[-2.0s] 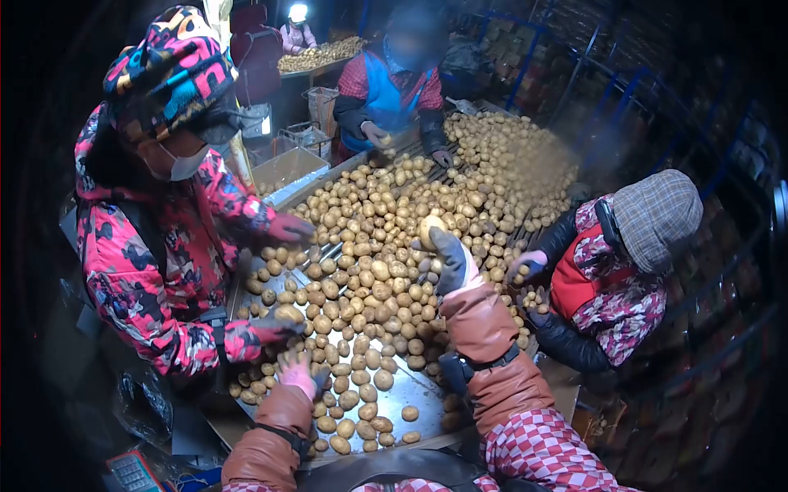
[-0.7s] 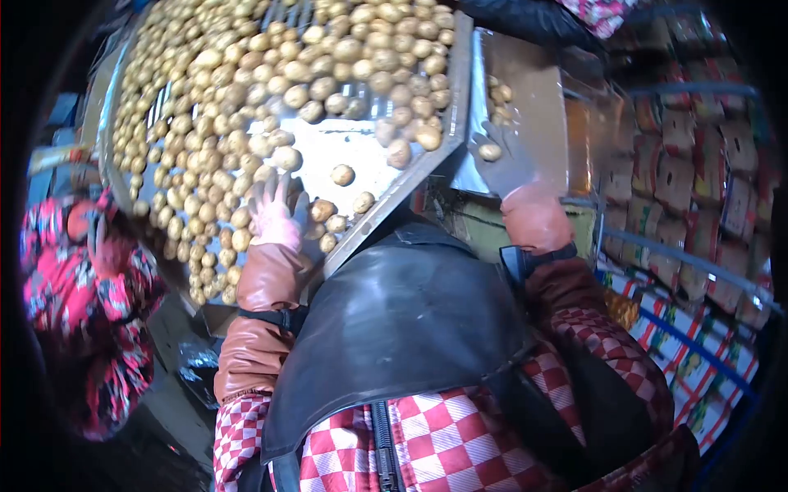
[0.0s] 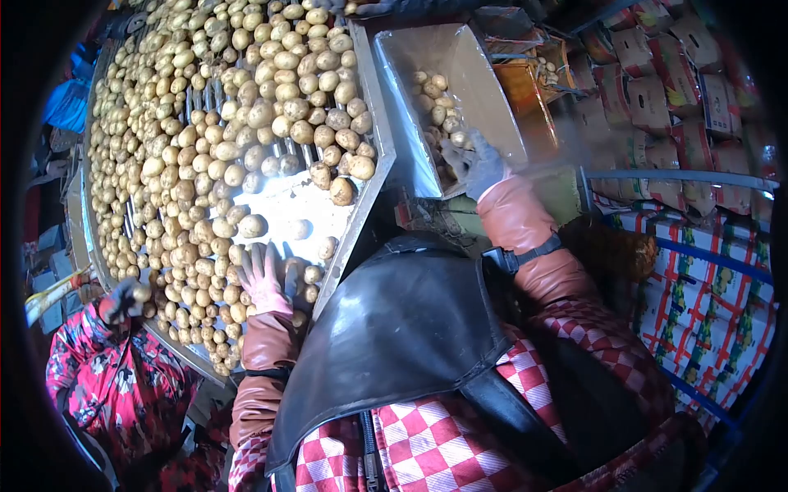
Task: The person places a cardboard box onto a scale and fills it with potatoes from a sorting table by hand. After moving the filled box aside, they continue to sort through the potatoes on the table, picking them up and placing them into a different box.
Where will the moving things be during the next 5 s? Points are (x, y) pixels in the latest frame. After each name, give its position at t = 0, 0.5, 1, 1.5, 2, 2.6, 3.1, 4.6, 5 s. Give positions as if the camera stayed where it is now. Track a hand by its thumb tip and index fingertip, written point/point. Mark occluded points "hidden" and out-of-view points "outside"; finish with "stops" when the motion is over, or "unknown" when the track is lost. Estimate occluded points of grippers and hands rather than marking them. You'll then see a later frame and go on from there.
large oval potato: hidden hidden hidden (217, 236) (239, 204) (324, 168) (555, 102) hidden hidden
left hand: (293, 268)/(271, 244) (274, 277)/(254, 262) (277, 312)/(254, 305) (196, 254)/(178, 251) (206, 248)/(195, 247) (259, 246)/(257, 247) (344, 163)/(334, 144) (243, 328)/(224, 326) (245, 306)/(227, 296)
right hand: (482, 136)/(467, 133) (415, 118)/(384, 128) (201, 210)/(194, 190) (233, 254)/(229, 242) (226, 207)/(231, 197) (320, 146)/(307, 154) (549, 139)/(544, 102) (297, 270)/(272, 240) (298, 241)/(278, 227)

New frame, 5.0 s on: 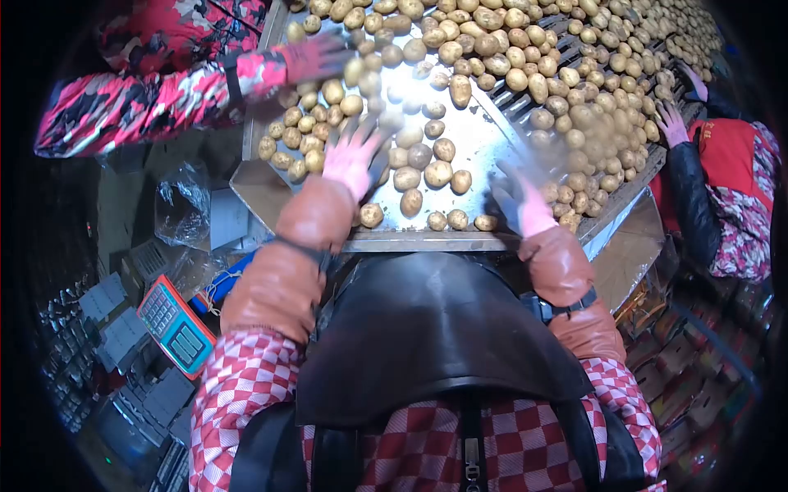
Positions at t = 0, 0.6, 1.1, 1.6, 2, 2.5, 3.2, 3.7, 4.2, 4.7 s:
yellow potato: hidden hidden hidden hidden hidden hidden (494, 180) (490, 161) (589, 238) (591, 237)
left hand: (391, 152)/(393, 124) (384, 218)/(384, 194) (370, 131)/(369, 95) (419, 183)/(415, 145) (419, 130)/(411, 112) (461, 162)/(459, 133) (444, 180)/(450, 148) (396, 194)/(393, 159) (398, 192)/(395, 159) (428, 166)/(423, 128)
right hand: (495, 192)/(496, 163) (472, 74)/(483, 46) (433, 203)/(419, 181) (475, 226)/(467, 209) (442, 126)/(438, 109) (498, 172)/(479, 157) (605, 237)/(613, 226) (489, 183)/(484, 169) (583, 234)/(590, 221) (589, 243)/(589, 233)

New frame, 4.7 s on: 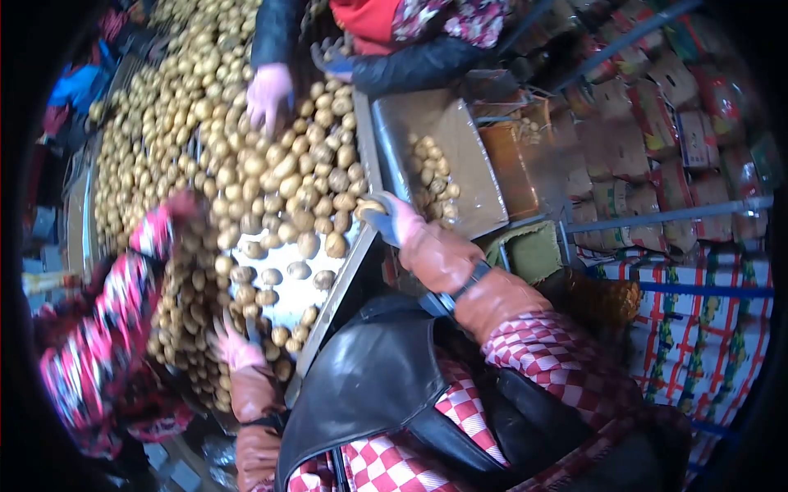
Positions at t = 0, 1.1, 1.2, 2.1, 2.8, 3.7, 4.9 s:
spotted yellow potato: hidden hidden hidden hidden hidden (253, 260) (334, 298)
left hand: (254, 321)/(228, 310) (261, 357)/(244, 351) (264, 351)/(247, 340) (230, 357)/(218, 353) (198, 282)/(186, 276) (190, 331)/(181, 326) (187, 319)/(183, 319)
right hand: (375, 213)/(371, 205) (242, 275)/(237, 264) (234, 265)/(224, 255) (251, 286)/(242, 283) (273, 277)/(251, 274) (253, 268)/(244, 253) (305, 292)/(301, 280)

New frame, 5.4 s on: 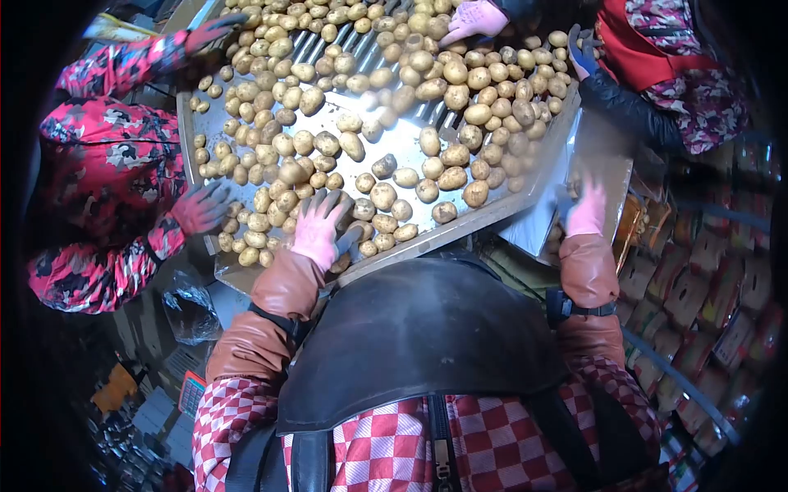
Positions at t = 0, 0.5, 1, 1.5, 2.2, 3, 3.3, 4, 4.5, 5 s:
oblong yellow potato: hidden hidden hidden hidden hidden (282, 171) (418, 187) (636, 224) hidden hidden
left hand: (359, 224)/(353, 195) (358, 256)/(353, 225) (333, 221)/(322, 203) (288, 230)/(279, 219) (254, 169)/(248, 159) (298, 176)/(279, 164) (403, 186)/(402, 186) (360, 192)/(345, 162) (365, 223)/(355, 190) (320, 242)/(304, 222)
right hand: (550, 187)/(563, 165) (464, 150)/(461, 141) (511, 170)/(510, 152) (393, 203)/(368, 201) (360, 203)/(341, 178) (381, 191)/(372, 175) (419, 204)/(408, 165) (643, 232)/(633, 218) (489, 150)/(476, 140) (347, 145)/(348, 125)

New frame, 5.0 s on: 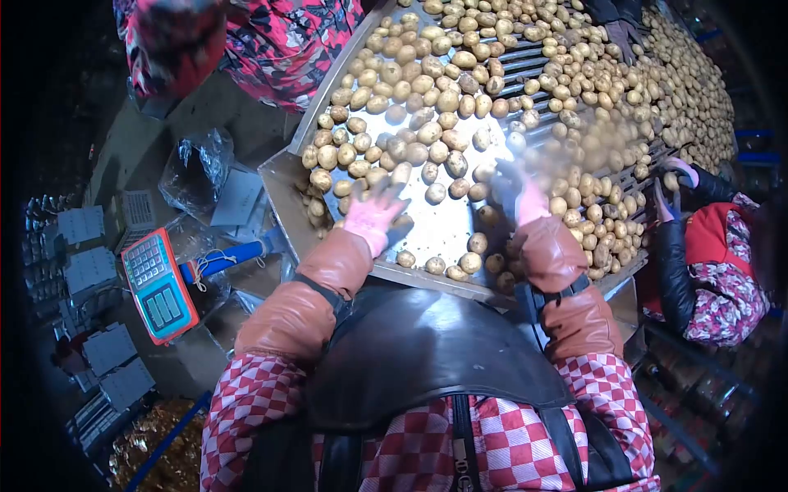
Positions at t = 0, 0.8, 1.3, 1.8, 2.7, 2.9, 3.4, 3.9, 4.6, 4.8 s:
left hand: (408, 226)/(409, 200) (436, 217)/(442, 193) (400, 238)/(402, 216) (416, 234)/(422, 214) (396, 233)/(400, 213) (400, 172)/(401, 152) (419, 208)/(419, 183) (379, 237)/(381, 212) (412, 137)/(394, 110) (424, 199)/(427, 170)
right hand: (496, 179)/(503, 163) (531, 269)/(546, 259) (524, 199)/(536, 182) (605, 317)/(606, 307) (486, 268)/(501, 233) (453, 264)/(456, 227) (492, 243)/(490, 222) (463, 198)/(474, 170) (519, 247)/(520, 231) (515, 250)/(519, 231)

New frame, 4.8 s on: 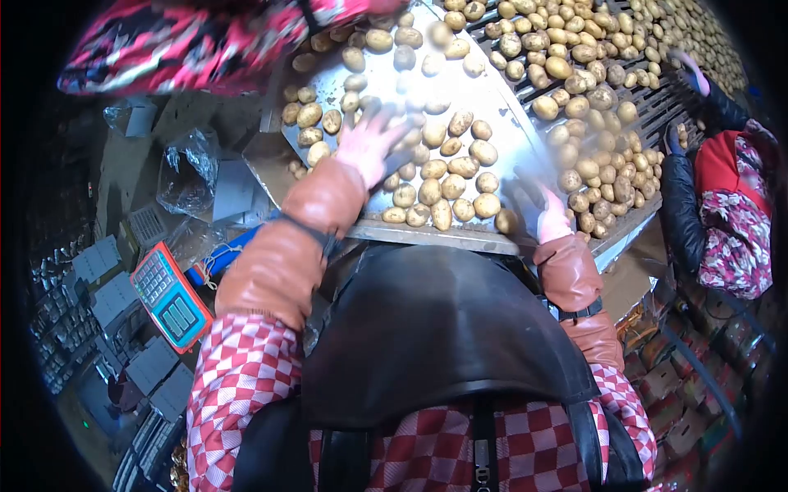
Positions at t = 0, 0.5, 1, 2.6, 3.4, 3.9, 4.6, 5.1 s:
left hand: (409, 150)/(407, 117) (400, 202)/(424, 183) (389, 194)/(390, 173) (460, 144)/(459, 107) (411, 203)/(415, 181) (439, 87)/(448, 64) (355, 156)/(354, 140) (393, 126)/(397, 101)
right hand: (522, 192)/(524, 170) (477, 186)/(495, 156) (446, 155)/(463, 124) (671, 320)/(675, 316) (507, 159)/(496, 153) (499, 177)/(495, 169) (603, 233)/(590, 227) (618, 251)/(610, 231)

